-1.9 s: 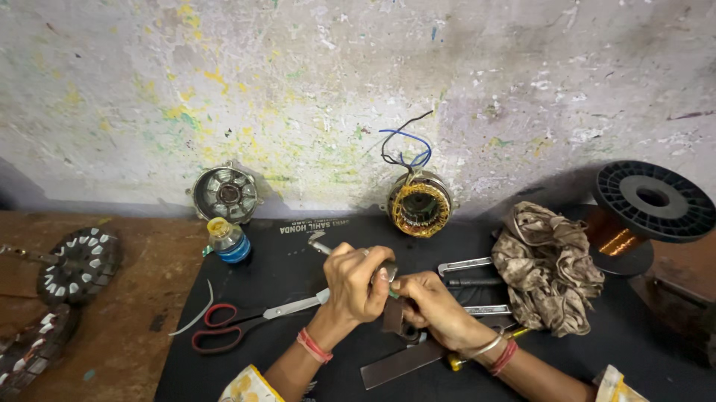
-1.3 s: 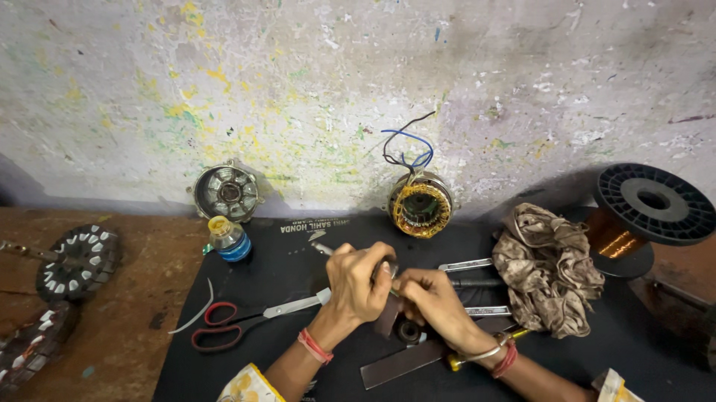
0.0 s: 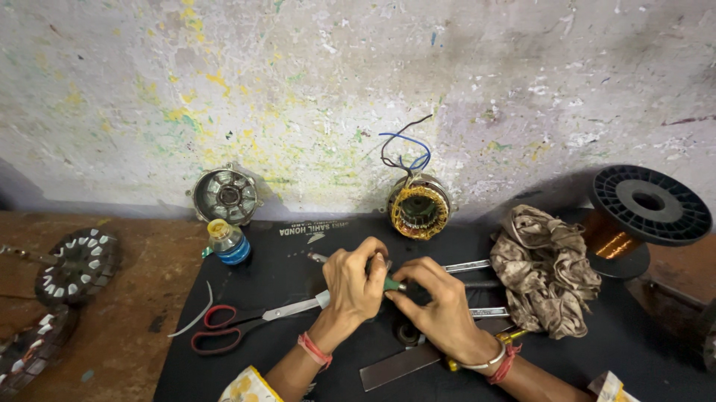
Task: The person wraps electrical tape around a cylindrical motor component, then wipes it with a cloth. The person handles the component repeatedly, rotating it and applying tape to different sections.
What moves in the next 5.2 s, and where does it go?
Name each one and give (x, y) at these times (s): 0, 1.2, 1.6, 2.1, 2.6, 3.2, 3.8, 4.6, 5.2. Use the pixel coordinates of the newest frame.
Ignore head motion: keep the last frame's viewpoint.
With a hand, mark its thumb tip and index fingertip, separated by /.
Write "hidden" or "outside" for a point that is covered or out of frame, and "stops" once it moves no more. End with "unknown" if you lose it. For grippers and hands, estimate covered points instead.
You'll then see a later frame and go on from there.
metal motor rotor with shaft: (374, 277) (374, 278) (375, 279) (375, 279) (375, 278) (374, 277) (371, 273) (353, 268) (359, 266)
green-backed brown sandpaper strip: (394, 289) (400, 291) (403, 293) (399, 292) (396, 299) (393, 300) (392, 289) (370, 274) (374, 276)
left hand: (381, 255)/(382, 257) (387, 255)/(385, 259) (388, 255)/(384, 259) (387, 256)/(385, 260) (388, 259)/(386, 261) (388, 258)/(385, 261) (378, 253)/(381, 254) (353, 238)/(360, 244) (360, 246)/(366, 247)
right hand: (391, 295)/(399, 276) (395, 299)/(398, 281) (393, 299)/(397, 282) (397, 293)/(400, 283) (397, 290)/(396, 283) (399, 282)/(393, 280) (391, 295)/(400, 280) (376, 278)/(372, 260) (376, 283)/(385, 270)

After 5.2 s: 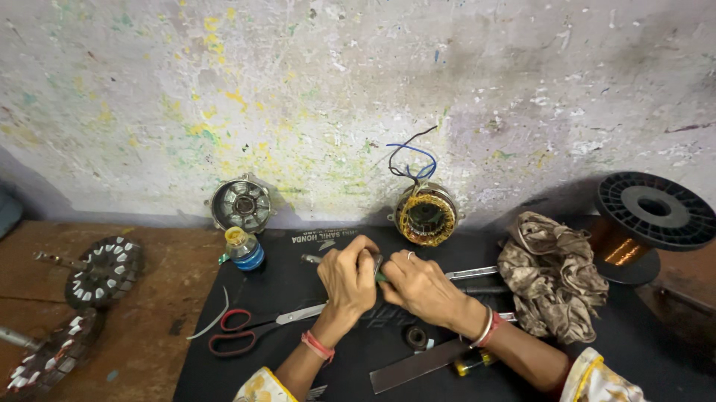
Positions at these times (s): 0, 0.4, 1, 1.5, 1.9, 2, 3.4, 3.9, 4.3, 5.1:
green-backed brown sandpaper strip: (381, 280) (383, 299) (384, 300) (383, 298) (388, 294) (389, 292) (389, 286) (382, 303) (380, 302) (385, 297)
right hand: (383, 288)/(392, 275) (385, 278)/(390, 289) (393, 263)/(394, 290) (395, 264)/(393, 290) (386, 283)/(387, 280) (388, 284)/(396, 268) (388, 291)/(394, 286) (392, 270)/(388, 289) (397, 262)/(391, 284) (389, 296)/(397, 284)

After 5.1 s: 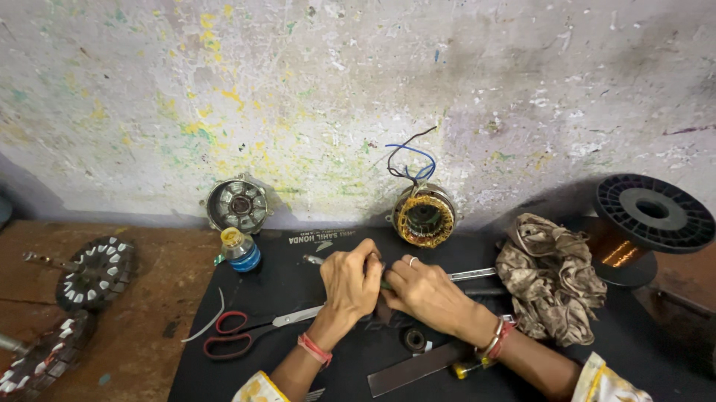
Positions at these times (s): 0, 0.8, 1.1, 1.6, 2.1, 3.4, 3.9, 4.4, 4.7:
green-backed brown sandpaper strip: (385, 297) (386, 290) (379, 307) (380, 307) (381, 307) (383, 305) (387, 277) (399, 251) (422, 243)
left hand: (375, 254)/(375, 260) (373, 255)/(378, 258) (372, 257)/(375, 261) (371, 263)/(377, 258) (372, 259)/(377, 260) (371, 254)/(379, 259) (354, 237)/(373, 254) (350, 235)/(369, 250) (345, 235)/(367, 250)
right hand: (389, 297)/(396, 284) (389, 296)/(398, 286) (384, 292)/(392, 299) (383, 282)/(390, 300) (384, 290)/(394, 294) (385, 283)/(393, 297) (389, 290)/(396, 272) (404, 260)/(400, 238) (421, 230)/(408, 231)

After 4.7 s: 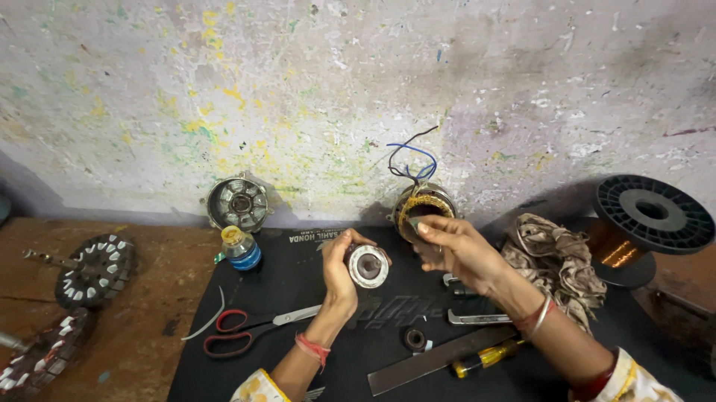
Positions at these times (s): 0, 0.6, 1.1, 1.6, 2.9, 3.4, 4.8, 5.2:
green-backed brown sandpaper strip: (423, 241) (416, 261) (393, 280) (385, 290) (384, 297) (390, 284) (393, 302) (387, 283)
left hand: (346, 232)/(368, 248) (358, 237)/(373, 252) (370, 244)/(370, 253) (370, 242)/(368, 252) (370, 255)/(375, 255) (375, 247)/(374, 254) (379, 253)/(379, 259) (370, 239)/(374, 253)
right hand: (422, 228)/(409, 229) (416, 236)/(402, 241) (396, 274)/(390, 258) (386, 272)/(386, 270) (387, 280)/(391, 296) (391, 291)/(400, 283) (390, 292)/(400, 293) (394, 293)/(399, 279)

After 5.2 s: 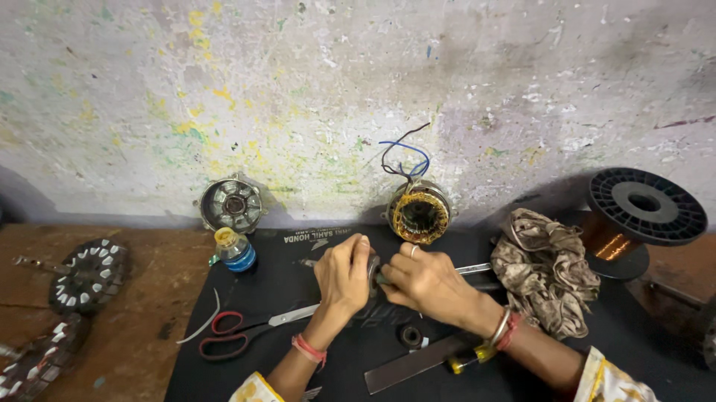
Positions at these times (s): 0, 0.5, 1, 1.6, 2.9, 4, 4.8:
metal motor rotor with shaft: (365, 272) (363, 272) (367, 275) (359, 264) (364, 274) (383, 240) (375, 249)
green-backed brown sandpaper strip: (383, 280) (383, 296) (386, 302) (390, 276) (383, 302) (396, 251) (388, 258)
left hand: (365, 236)/(369, 251) (370, 250)/(369, 254) (377, 251)/(375, 258) (346, 232)/(357, 243) (373, 256)/(375, 260) (325, 232)/(320, 233) (366, 221)/(373, 224)
right hand: (390, 290)/(395, 276) (386, 283)/(392, 296) (385, 284)/(394, 287) (396, 259)/(396, 271) (382, 283)/(390, 295) (401, 254)/(405, 242) (394, 264)/(394, 249)

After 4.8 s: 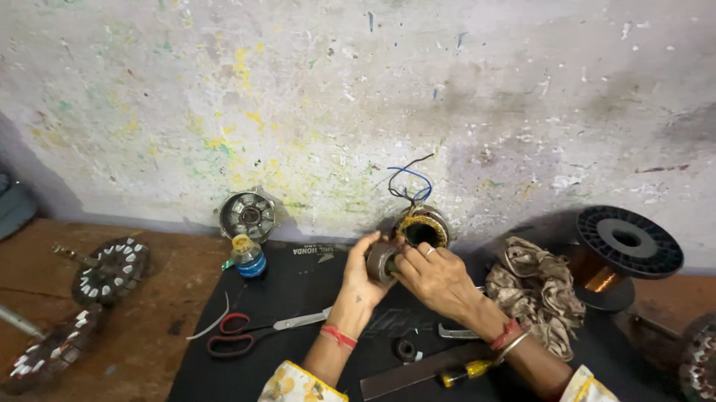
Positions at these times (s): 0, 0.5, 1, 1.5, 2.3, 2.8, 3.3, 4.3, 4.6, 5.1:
metal motor rotor with shaft: (381, 261) (378, 269) (377, 267) (378, 267) (379, 270) (361, 259) (372, 264) (372, 263) (377, 264) (369, 264)
green-backed brown sandpaper strip: (393, 269) (389, 273) (386, 273) (392, 273) (390, 276) (419, 270) (404, 275) (388, 271) stops
left hand: (374, 237)/(380, 240) (377, 237)/(375, 243) (381, 238)/(380, 243) (378, 239)/(379, 242) (380, 241)/(381, 248) (353, 230)/(354, 236) (372, 235)/(369, 238) (355, 225)/(370, 240) (358, 225)/(373, 241) (352, 225)/(366, 241)
right hand: (399, 274)/(399, 260) (390, 281)/(394, 267) (389, 281)/(396, 270) (390, 276)/(392, 267) (391, 284)/(401, 277) (421, 251)/(429, 269) (404, 269)/(408, 270) (388, 281)/(398, 273) (388, 278)/(395, 266) (389, 281)/(398, 273)

